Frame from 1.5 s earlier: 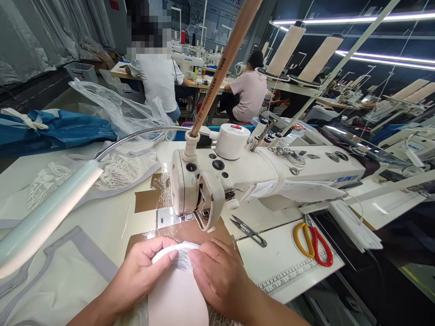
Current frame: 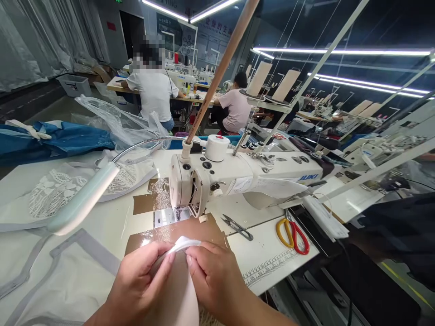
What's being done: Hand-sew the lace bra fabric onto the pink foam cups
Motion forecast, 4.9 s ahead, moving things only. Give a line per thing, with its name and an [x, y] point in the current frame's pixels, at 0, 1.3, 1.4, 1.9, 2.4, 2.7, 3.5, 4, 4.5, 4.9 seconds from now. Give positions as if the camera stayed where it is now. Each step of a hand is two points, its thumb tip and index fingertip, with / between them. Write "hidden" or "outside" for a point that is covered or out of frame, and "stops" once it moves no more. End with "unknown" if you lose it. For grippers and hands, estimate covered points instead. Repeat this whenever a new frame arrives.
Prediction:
white lace bra with pink foam cup: [179, 292] [192, 307] [191, 309] [184, 322] [171, 319] [165, 314] [164, 314] [163, 315] [171, 317] [189, 310]
hand-sewing needle with white thread: hidden hidden hidden [188, 251] [205, 243] [240, 228] [280, 213] [259, 228] [232, 249] [198, 274]
left hand: [172, 257]/[176, 256] [176, 276]/[181, 268] [176, 277]/[182, 271] [172, 272]/[179, 275] [176, 266]/[174, 278] [173, 263]/[171, 278] [173, 264]/[172, 280] [174, 267]/[167, 283] [173, 275]/[158, 291] [174, 283]/[176, 284]
right hand: [195, 256]/[190, 264] [186, 270]/[187, 272] [186, 270]/[192, 273] [191, 262]/[187, 265] [212, 227]/[208, 233] [243, 219]/[241, 222] [278, 213]/[279, 217] unknown

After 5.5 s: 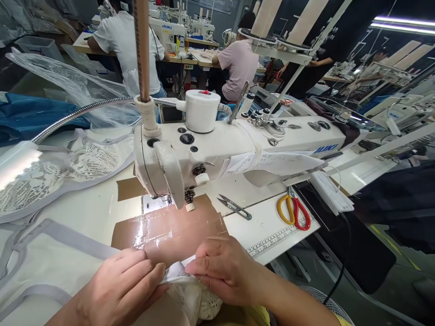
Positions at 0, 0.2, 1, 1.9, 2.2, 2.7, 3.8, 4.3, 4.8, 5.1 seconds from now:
white lace bra with pink foam cup: [178, 303] [178, 303] [151, 314] [150, 317] [150, 320] [153, 309] [166, 287] [174, 280] [175, 279] [165, 281]
right hand: [196, 275]/[186, 277] [198, 272]/[186, 277] [181, 268]/[179, 272] [178, 275]/[179, 277] [180, 275]/[179, 279] [175, 265]/[176, 266] outside unknown

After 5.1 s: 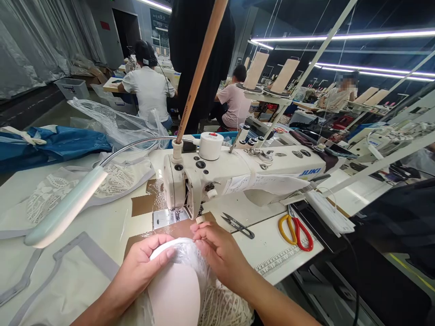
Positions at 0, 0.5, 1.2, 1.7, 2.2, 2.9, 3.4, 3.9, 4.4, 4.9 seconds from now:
white lace bra with pink foam cup: [178, 290] [173, 287] [172, 287] [174, 283] [174, 282] stops
right hand: [200, 242]/[194, 247] [189, 245]/[185, 251] [190, 241]/[186, 250] [197, 243]/[188, 246] [197, 252]/[189, 256] stops

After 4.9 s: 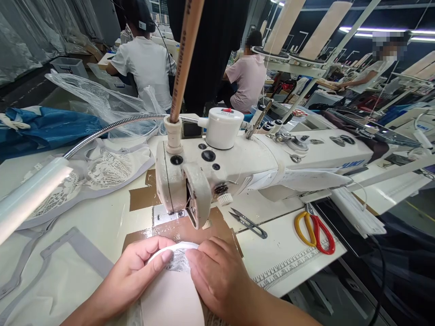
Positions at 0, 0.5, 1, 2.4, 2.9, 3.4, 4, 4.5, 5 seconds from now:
white lace bra with pink foam cup: [172, 293] [171, 292] [175, 311] outside outside outside outside outside outside
hand-sewing needle with white thread: hidden hidden hidden hidden [201, 261] [273, 230] [329, 217] [276, 252] [202, 301]
left hand: [172, 248]/[179, 255] [170, 250]/[175, 260] [170, 267]/[176, 265] [171, 316]/[173, 316] [173, 297]/[174, 307] [170, 274]/[170, 286] [171, 277]/[168, 289] [174, 283]/[166, 299] [171, 298]/[178, 300]
right hand: [200, 259]/[191, 263] [200, 259]/[190, 262] [196, 270]/[190, 279] outside/[203, 311] [194, 265]/[204, 270] [281, 224]/[282, 230] [334, 215]/[332, 219] unknown

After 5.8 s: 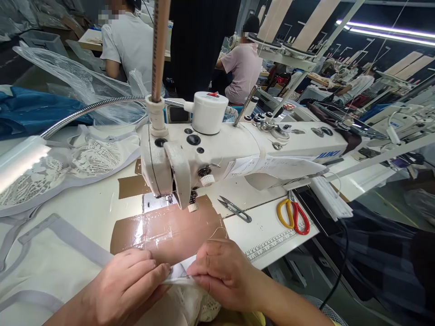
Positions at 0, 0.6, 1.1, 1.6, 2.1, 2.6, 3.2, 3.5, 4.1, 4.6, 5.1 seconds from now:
white lace bra with pink foam cup: [178, 302] [157, 317] [153, 319] [151, 321] [149, 323] [151, 322] [150, 322] [151, 322] [151, 322] [149, 318] [162, 281]
right hand: [195, 278]/[186, 279] [187, 267]/[184, 272] [183, 278]/[184, 278] [182, 286]/[182, 282] [183, 283]/[182, 280] [182, 283]/[182, 283] [183, 284]/[184, 283] [183, 286]/[183, 283] [183, 288]/[182, 284] [180, 285]/[180, 277] [174, 257]/[173, 252]

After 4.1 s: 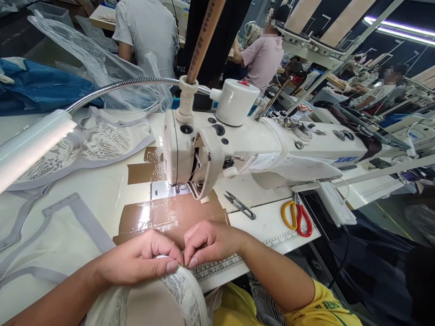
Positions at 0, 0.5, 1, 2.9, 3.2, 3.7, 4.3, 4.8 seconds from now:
white lace bra with pink foam cup: [159, 302] [157, 298] [170, 265] [176, 272] [174, 271] [171, 267] [172, 264] [169, 265]
left hand: [177, 267]/[174, 279] [177, 265]/[176, 277] [177, 243]/[176, 250] [172, 225]/[173, 224] [172, 233]/[173, 220] [174, 232]/[174, 222] [174, 228]/[177, 223] [174, 226]/[176, 230]
right hand: [192, 274]/[188, 270] [188, 271]/[186, 264] [182, 245]/[181, 239] unknown

